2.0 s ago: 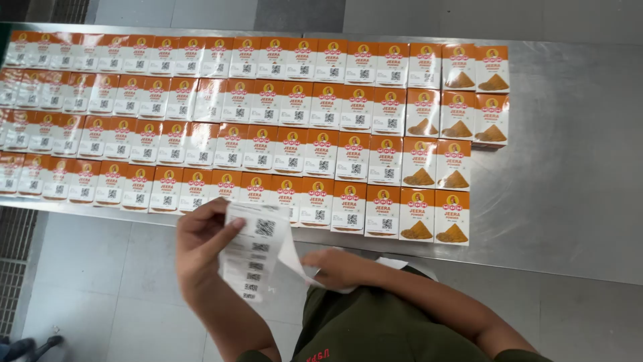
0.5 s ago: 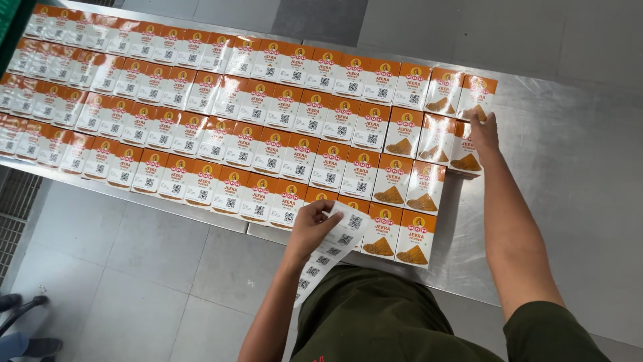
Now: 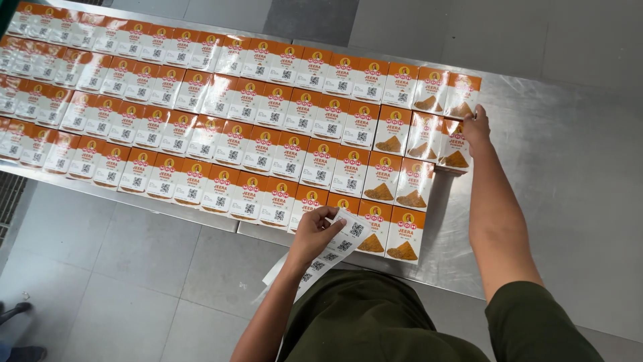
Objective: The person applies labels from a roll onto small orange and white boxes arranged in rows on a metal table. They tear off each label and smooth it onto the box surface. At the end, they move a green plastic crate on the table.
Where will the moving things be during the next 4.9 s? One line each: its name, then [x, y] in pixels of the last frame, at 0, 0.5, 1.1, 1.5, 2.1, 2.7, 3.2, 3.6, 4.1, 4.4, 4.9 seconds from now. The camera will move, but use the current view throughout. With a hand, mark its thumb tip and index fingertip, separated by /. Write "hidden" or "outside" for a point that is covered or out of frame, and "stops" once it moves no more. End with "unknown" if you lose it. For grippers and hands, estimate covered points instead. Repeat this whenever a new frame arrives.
strip of QR code labels: [337, 246] [345, 242] [358, 229] [356, 235] [352, 233] [355, 228] [315, 234] [290, 259] [335, 251] [330, 249] [329, 248]
white QR code label: hidden hidden hidden hidden hidden [373, 213] [411, 198] [394, 205] [364, 211] [365, 211] [382, 200]
left hand: [345, 222]/[342, 214] [354, 221]/[351, 215] [359, 212]/[358, 202] [357, 226]/[357, 215] [349, 227]/[355, 220] [344, 231]/[344, 220] [303, 211]/[308, 210] [320, 217]/[322, 207] [363, 208]/[366, 210] [362, 202]/[360, 205] [368, 202]/[363, 203]
right hand: [467, 115]/[478, 106] [485, 125]/[483, 139] [378, 206]/[377, 198] [363, 223]/[365, 212] [360, 229]/[362, 221] [386, 212]/[390, 207] [429, 195]/[432, 193] [407, 200]/[410, 197] [365, 217]/[368, 214] [366, 221]/[371, 216] [399, 209]/[390, 211]

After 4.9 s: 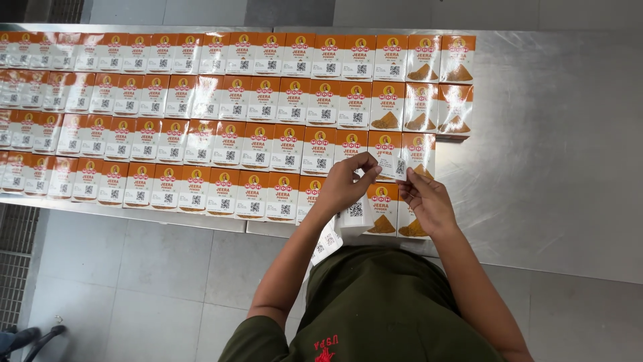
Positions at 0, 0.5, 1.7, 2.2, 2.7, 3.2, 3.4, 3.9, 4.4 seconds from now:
strip of QR code labels: [348, 221] [350, 210] [307, 193] [306, 192] [307, 194] [307, 195] [306, 195] [356, 196] [363, 205]
white QR code label: [393, 166] [388, 153] [386, 123] [387, 122] [388, 123] [388, 124] [388, 126] [379, 123] [379, 123]
left hand: [380, 169]/[374, 172] [372, 158]/[366, 161] [374, 134]/[368, 138] [375, 132]/[368, 138] [377, 133]/[367, 140] [376, 134]/[365, 141] [375, 134]/[363, 141] [375, 129]/[364, 149] [367, 161]/[366, 164]
right hand: [411, 174]/[403, 177] [408, 157]/[408, 154] [400, 131]/[403, 132] [400, 130]/[405, 130] [400, 130]/[405, 130] [402, 129]/[408, 133] [401, 129]/[407, 134] [408, 147]/[409, 146] [396, 190]/[399, 185]

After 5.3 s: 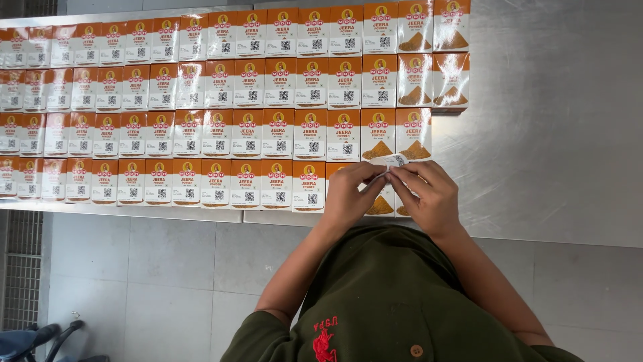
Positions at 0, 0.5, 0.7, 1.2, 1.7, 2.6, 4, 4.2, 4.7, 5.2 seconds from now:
strip of QR code labels: [384, 173] [383, 173] [383, 173] [383, 177] [367, 179] [288, 217] [355, 215] [355, 213] [356, 211] [353, 203]
white QR code label: hidden hidden hidden [403, 164] [430, 146] [460, 139] [388, 162] [389, 162] [383, 164] [378, 154]
left hand: [385, 178]/[384, 168] [381, 180]/[382, 176] [384, 180]/[383, 175] [385, 182]/[384, 174] [365, 168]/[359, 157] [287, 150]/[287, 145] [373, 167]/[373, 168] [373, 167]/[372, 168] [367, 170]/[363, 170] [363, 160]/[360, 162]
right hand: [391, 177]/[392, 168] [392, 184]/[392, 174] [393, 181]/[395, 174] [414, 163]/[416, 158] [453, 145]/[457, 141] [465, 144]/[469, 141] [412, 167]/[409, 164] [415, 165]/[408, 165] [400, 169]/[400, 167] [393, 158]/[396, 159]

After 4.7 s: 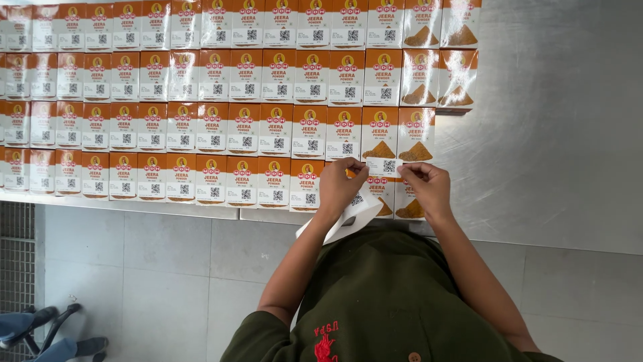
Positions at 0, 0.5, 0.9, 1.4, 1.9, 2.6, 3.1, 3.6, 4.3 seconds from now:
strip of QR code labels: [354, 212] [351, 202] [350, 198] [350, 194] [350, 195] [351, 194] [349, 195] [352, 199] [351, 209]
white QR code label: [383, 167] [377, 149] [377, 142] [378, 139] [378, 139] [379, 147] [375, 154] [381, 165] [381, 165]
left hand: [366, 170]/[362, 169] [362, 157]/[358, 159] [363, 152]/[358, 154] [364, 149]/[358, 151] [364, 150]/[358, 152] [364, 150]/[355, 154] [365, 149]/[355, 157] [363, 138]/[357, 144] [352, 186]/[352, 176]
right hand: [400, 169]/[400, 167] [393, 156]/[396, 157] [393, 150]/[396, 151] [393, 148]/[397, 149] [393, 148]/[396, 149] [393, 149]/[399, 151] [395, 150]/[399, 154] [365, 202]/[375, 179] [393, 179]/[394, 166]

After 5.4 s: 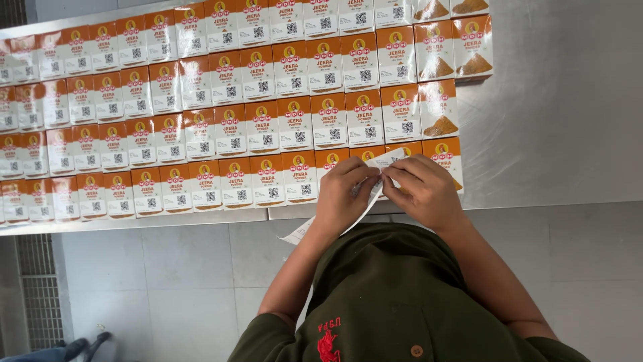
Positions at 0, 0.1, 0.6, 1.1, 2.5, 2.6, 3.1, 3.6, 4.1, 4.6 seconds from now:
strip of QR code labels: [372, 192] [375, 192] [380, 202] [361, 204] [367, 208] [368, 210] [369, 209] [375, 201] [375, 196] [378, 193]
white QR code label: hidden hidden [410, 161] [446, 137] [388, 168] [392, 168] [392, 170] [390, 166] [390, 160] [391, 160]
left hand: [373, 178]/[376, 171] [376, 180]/[378, 172] [385, 180]/[381, 171] [364, 175]/[354, 159] [379, 171]/[375, 175] [379, 172]/[373, 175] [375, 174]/[369, 176] [375, 169]/[368, 171] [375, 164]/[368, 166] [374, 164]/[369, 166]
right hand: [384, 180]/[385, 172] [386, 179]/[389, 171] [416, 161]/[422, 158] [460, 130]/[461, 127] [408, 178]/[412, 170] [414, 163]/[412, 159] [415, 166]/[411, 167] [407, 164]/[410, 164] [406, 159]/[410, 159] [405, 159]/[409, 160]

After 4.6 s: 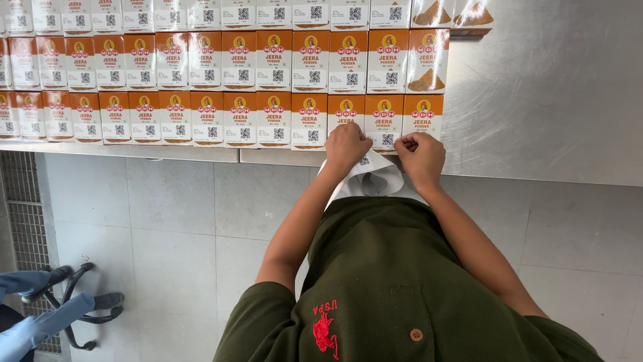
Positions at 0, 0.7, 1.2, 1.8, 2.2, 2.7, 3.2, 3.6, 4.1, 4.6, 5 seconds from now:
strip of QR code labels: [365, 172] [359, 176] [361, 175] [361, 175] [363, 185] [371, 189] [376, 190] [388, 192] stops
left hand: [366, 141]/[360, 142] [366, 146]/[353, 150] [367, 148]/[353, 153] [367, 147]/[353, 153] [375, 143]/[364, 148] [378, 155]/[377, 144] [383, 165]/[384, 154] [398, 175]/[397, 164] [394, 179]/[400, 172] [393, 178]/[400, 166] [393, 177]/[397, 164]
right hand: [398, 141]/[402, 142] [398, 139]/[407, 144] [375, 136]/[402, 141] [398, 131]/[420, 144] [368, 194]/[383, 163] [413, 168]/[415, 160] [421, 180]/[412, 165] [406, 174]/[410, 165] [407, 181]/[411, 172] [412, 172]/[417, 169] [402, 178]/[408, 165]

